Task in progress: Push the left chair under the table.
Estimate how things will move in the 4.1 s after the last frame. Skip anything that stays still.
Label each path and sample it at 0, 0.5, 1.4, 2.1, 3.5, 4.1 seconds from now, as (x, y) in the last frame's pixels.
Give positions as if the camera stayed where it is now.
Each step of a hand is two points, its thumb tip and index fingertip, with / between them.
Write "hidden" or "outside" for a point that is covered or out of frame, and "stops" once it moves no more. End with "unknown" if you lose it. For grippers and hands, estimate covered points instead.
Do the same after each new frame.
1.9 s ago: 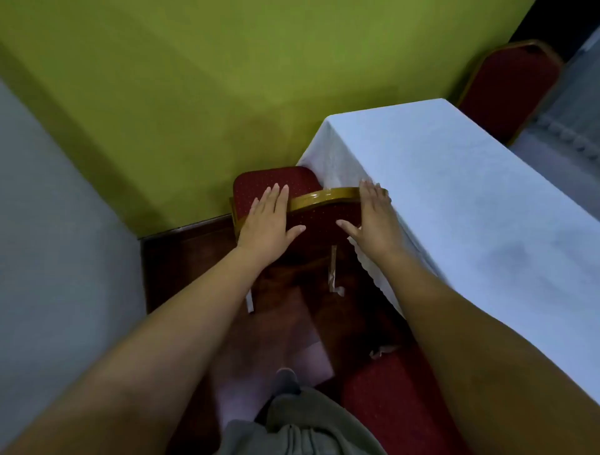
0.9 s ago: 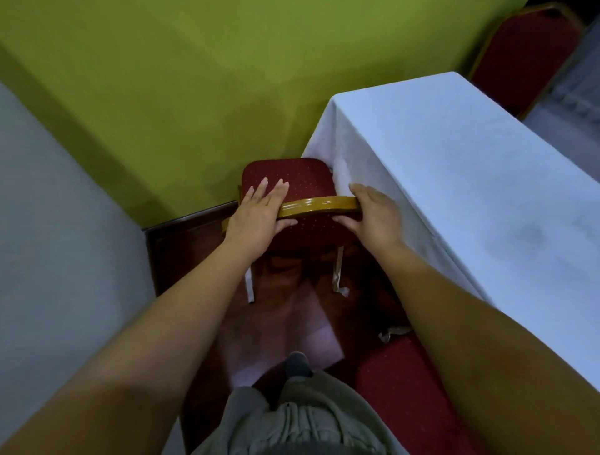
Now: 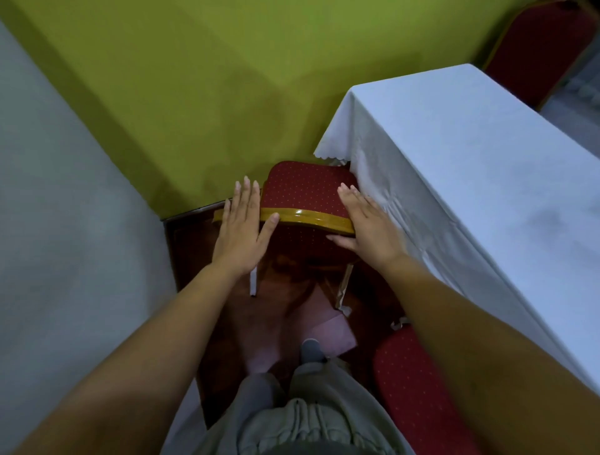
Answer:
red padded chair with gold frame: (300, 220) (300, 208) (292, 235) (308, 215) (333, 197) (311, 207)
left hand: (276, 215)/(253, 182) (270, 191)/(251, 164) (222, 187)/(209, 171) (266, 159)/(256, 144) (303, 130)/(306, 118) (263, 129)/(274, 118)
right hand: (329, 235)/(343, 187) (324, 217)/(336, 176) (277, 254)/(288, 219) (307, 224)/(320, 195) (328, 191)/(346, 167) (282, 189)/(300, 165)

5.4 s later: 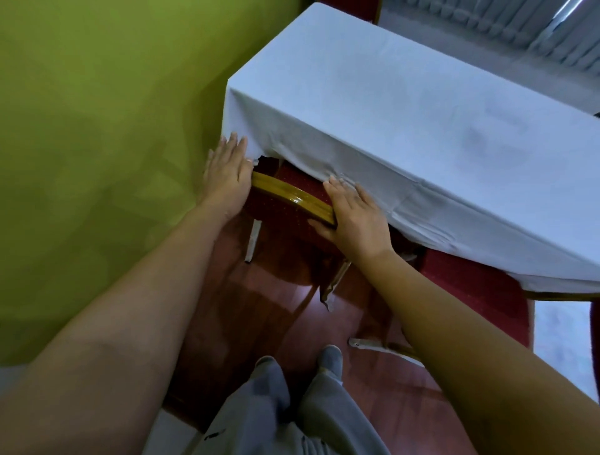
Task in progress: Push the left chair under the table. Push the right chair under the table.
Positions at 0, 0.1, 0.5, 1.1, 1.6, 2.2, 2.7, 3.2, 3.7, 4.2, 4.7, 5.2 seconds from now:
red padded chair with gold frame: (289, 206) (290, 201) (291, 182) (468, 272) stops
red padded chair with gold frame: (487, 305) (487, 305) (487, 305) (487, 305) (487, 305) (487, 305) (487, 305) (487, 305) (576, 348) (579, 339) (540, 333) (474, 328)
left hand: (245, 156)/(241, 134) (248, 148)/(243, 128) (250, 126)/(242, 108) (313, 162)/(301, 133) (413, 261)/(409, 225) (595, 370)/(582, 327) outside outside outside outside outside outside
right hand: (312, 217)/(330, 181) (314, 208)/(332, 172) (313, 184)/(335, 151) (344, 215)/(367, 181) (455, 295)/(474, 266) outside outside outside outside outside outside outside

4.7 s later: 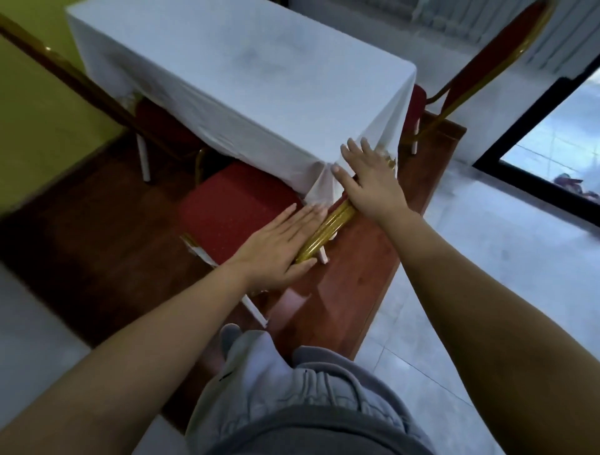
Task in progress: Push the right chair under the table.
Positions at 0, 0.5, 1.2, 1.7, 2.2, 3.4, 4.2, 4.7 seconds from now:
red padded chair with gold frame: (286, 223) (238, 217) (218, 227) (208, 240) (203, 249) (212, 183) (211, 169) (218, 174)
left hand: (317, 256)/(323, 210) (177, 260)/(162, 220) (125, 236)/(94, 215) (73, 261)/(39, 246) (34, 257)/(15, 240) (69, 104)/(69, 95) (95, 83)/(94, 73) (139, 91)/(134, 74)
right hand: (334, 166)/(343, 147) (246, 219)/(248, 172) (222, 242)/(224, 201) (201, 277)/(187, 234) (169, 299)/(161, 256) (128, 155)/(150, 124) (135, 126)/(166, 102) (189, 140)/(207, 121)

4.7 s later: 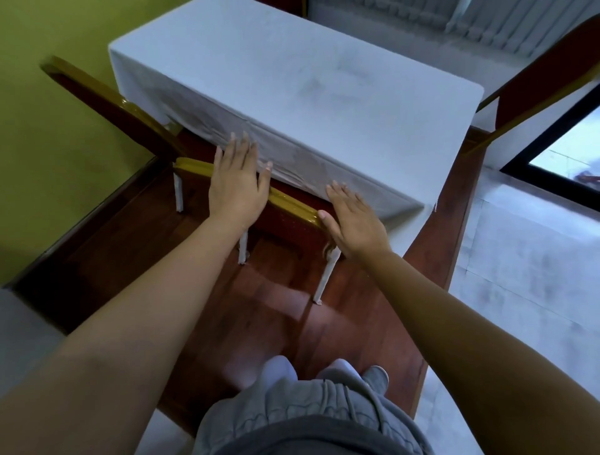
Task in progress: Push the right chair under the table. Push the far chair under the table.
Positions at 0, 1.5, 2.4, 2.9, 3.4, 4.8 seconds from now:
red padded chair with gold frame: (525, 99) (525, 99) (525, 99) (556, 56) (557, 55) (496, 30)
left hand: (267, 163)/(251, 141) (525, 136)/(515, 123) (587, 74)/(572, 55) outside/(592, 48) outside (552, 26)/(534, 12)
right hand: (321, 212)/(329, 184) (577, 143)/(591, 131) outside outside outside outside

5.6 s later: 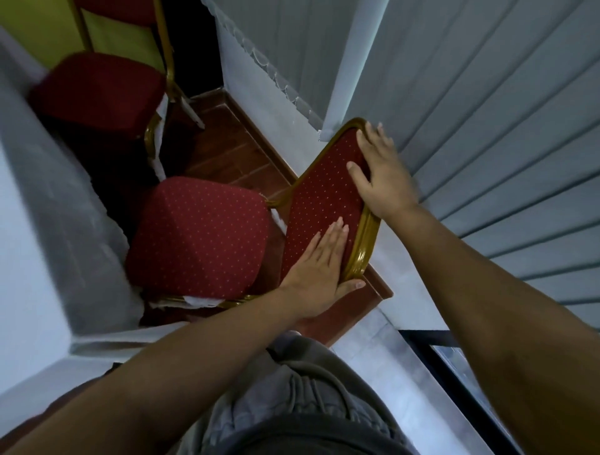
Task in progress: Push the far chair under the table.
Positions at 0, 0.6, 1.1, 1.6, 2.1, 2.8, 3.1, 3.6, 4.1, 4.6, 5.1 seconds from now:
red padded chair with gold frame: (270, 235) (222, 201) (235, 180) (256, 177) (211, 174) (174, 152) (185, 135) (174, 130) (137, 148) (128, 151) (125, 157)
left hand: (362, 278)/(341, 226) (289, 233)/(268, 184) (310, 198)/(279, 159) (342, 175)/(305, 142) (286, 167)/(249, 139) (233, 108)/(201, 93) (242, 87)/(212, 74) (229, 88)/(197, 78) (168, 103)/(132, 96) (153, 97)/(107, 93) (135, 115)/(87, 113)
right hand: (348, 160)/(361, 129) (260, 124)/(270, 94) (272, 99)/(269, 73) (286, 86)/(279, 62) (222, 81)/(214, 58) (170, 46)/(152, 34) (179, 31)/(158, 20) (159, 34)/(139, 22) (89, 48)/(68, 34) (92, 48)/(63, 37) (77, 61)/(44, 45)

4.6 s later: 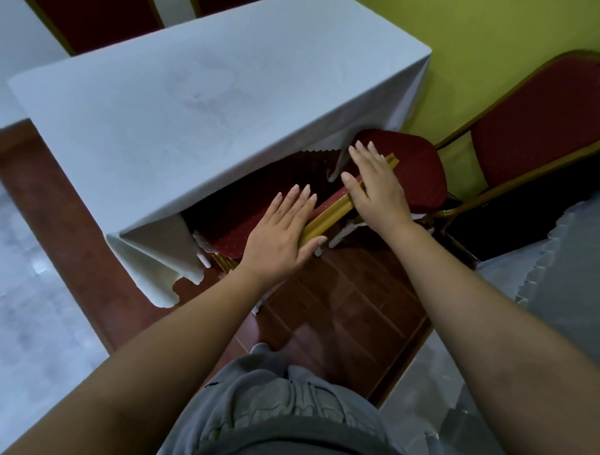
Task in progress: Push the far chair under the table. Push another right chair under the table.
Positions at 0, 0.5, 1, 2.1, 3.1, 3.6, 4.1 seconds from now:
left hand: (321, 233)/(310, 195) (294, 224)/(283, 187) (303, 215)/(298, 179) (306, 189)/(287, 163) (363, 171)/(344, 144) (446, 189)/(440, 160) (480, 165)/(473, 145)
right hand: (347, 171)/(353, 147) (326, 166)/(335, 139) (327, 167)/(337, 143) (337, 158)/(328, 137) (388, 171)/(386, 146) (478, 182)/(483, 162) (522, 166)/(531, 152)

